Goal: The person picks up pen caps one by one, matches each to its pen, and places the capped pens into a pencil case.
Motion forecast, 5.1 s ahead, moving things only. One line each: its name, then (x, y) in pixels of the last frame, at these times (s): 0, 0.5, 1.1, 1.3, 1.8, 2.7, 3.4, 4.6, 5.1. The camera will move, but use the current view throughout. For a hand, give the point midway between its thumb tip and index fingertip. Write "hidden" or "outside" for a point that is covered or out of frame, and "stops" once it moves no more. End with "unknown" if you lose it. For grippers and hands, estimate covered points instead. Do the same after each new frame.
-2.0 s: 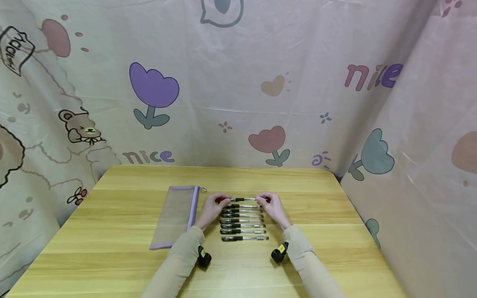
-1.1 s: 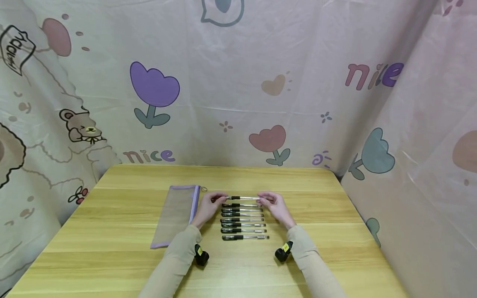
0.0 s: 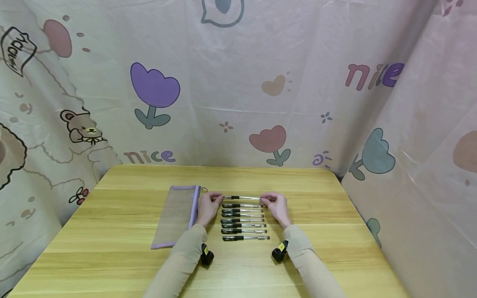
left hand: (217, 197) (218, 199) (219, 200) (219, 202) (219, 201) (217, 202) (204, 203) (186, 227) (185, 233)
right hand: (256, 200) (256, 200) (257, 201) (257, 201) (257, 201) (258, 201) (260, 202) (264, 212) (265, 216)

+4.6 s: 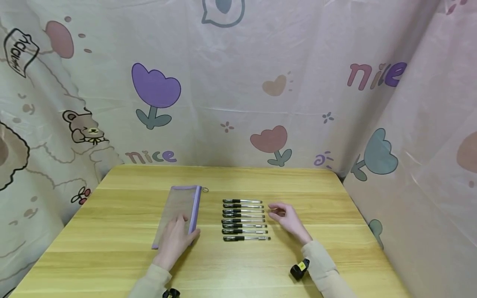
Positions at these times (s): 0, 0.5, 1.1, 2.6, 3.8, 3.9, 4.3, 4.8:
left hand: (186, 228) (186, 233) (185, 238) (191, 238) stops
right hand: (265, 212) (266, 217) (263, 228) (254, 243) (252, 244) (253, 244) (253, 244) (252, 239)

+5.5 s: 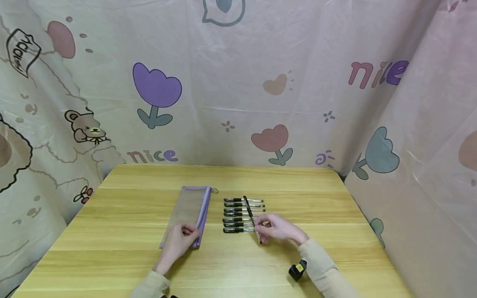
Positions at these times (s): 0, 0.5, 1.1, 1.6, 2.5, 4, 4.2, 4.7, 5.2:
black gel pen: (253, 219) (248, 219) (241, 213) (232, 211) (212, 208) (194, 213) stops
right hand: (250, 234) (243, 231) (235, 221) (224, 218) (205, 217) (203, 217) (211, 219) (235, 227) (247, 227)

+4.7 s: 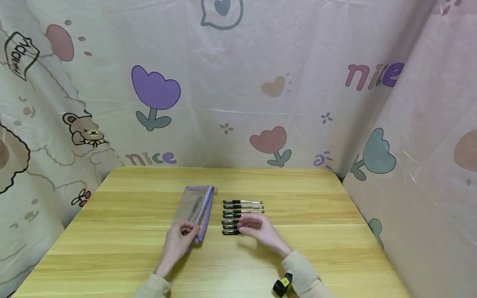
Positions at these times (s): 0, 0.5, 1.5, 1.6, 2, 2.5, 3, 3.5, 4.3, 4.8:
black gel pen: (244, 233) (244, 233) (244, 233) (244, 233) (244, 233) (246, 232) (246, 233) (246, 231) (246, 226) (245, 220)
right hand: (234, 228) (246, 228) (248, 235) (248, 235) (248, 235) (247, 236) (247, 235) (249, 235) (249, 231) (247, 227)

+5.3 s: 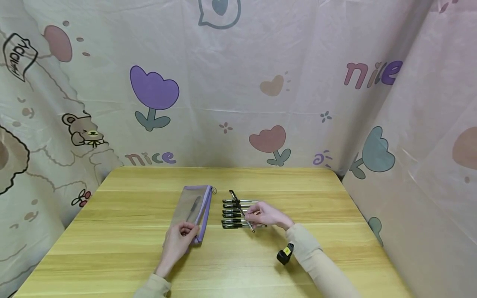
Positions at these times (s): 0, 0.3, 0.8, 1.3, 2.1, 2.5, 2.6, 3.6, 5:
black gel pen: (242, 212) (241, 211) (233, 209) (226, 210) (210, 209) (203, 210) (202, 210) (195, 214) (195, 214)
right hand: (240, 222) (235, 222) (227, 220) (219, 217) (201, 216) (194, 221) (191, 220) (206, 217) (247, 231)

